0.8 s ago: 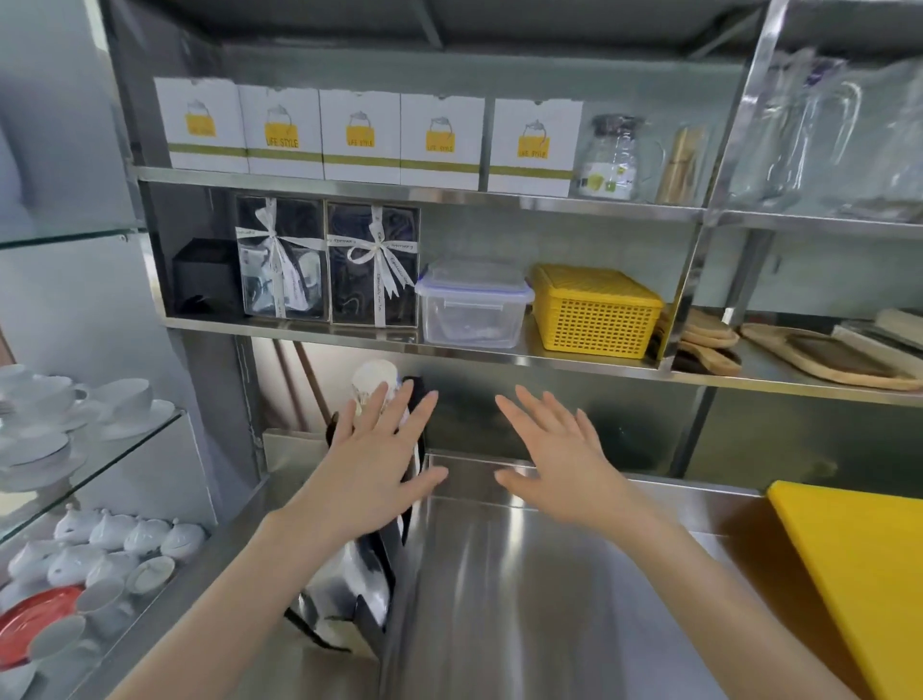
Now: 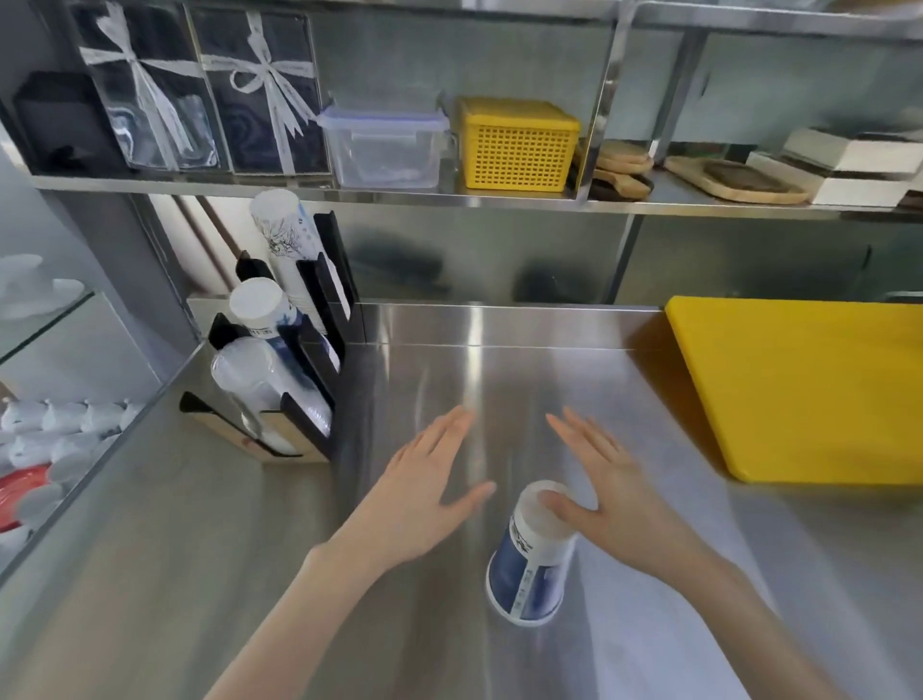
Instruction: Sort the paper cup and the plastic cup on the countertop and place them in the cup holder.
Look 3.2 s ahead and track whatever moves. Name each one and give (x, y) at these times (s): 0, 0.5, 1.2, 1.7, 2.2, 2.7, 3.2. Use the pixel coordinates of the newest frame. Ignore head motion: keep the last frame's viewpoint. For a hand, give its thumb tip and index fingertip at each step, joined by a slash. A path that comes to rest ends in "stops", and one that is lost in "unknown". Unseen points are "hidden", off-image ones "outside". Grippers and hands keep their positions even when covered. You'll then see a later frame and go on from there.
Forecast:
blue and white paper cup: (532, 556) (538, 551) (494, 479) (362, 327) (193, 207) (220, 237) (237, 274)
left hand: (495, 476)/(473, 397) (531, 594)/(507, 515) (484, 536)/(460, 463) (362, 389)/(328, 317) (232, 278)/(193, 214) (240, 296)/(215, 253) (254, 308)/(229, 265)
right hand: (535, 482)/(548, 399) (529, 579)/(554, 498) (483, 503)/(511, 436) (350, 351)/(388, 266) (193, 226)/(217, 141) (219, 242)/(247, 188) (236, 292)/(254, 229)

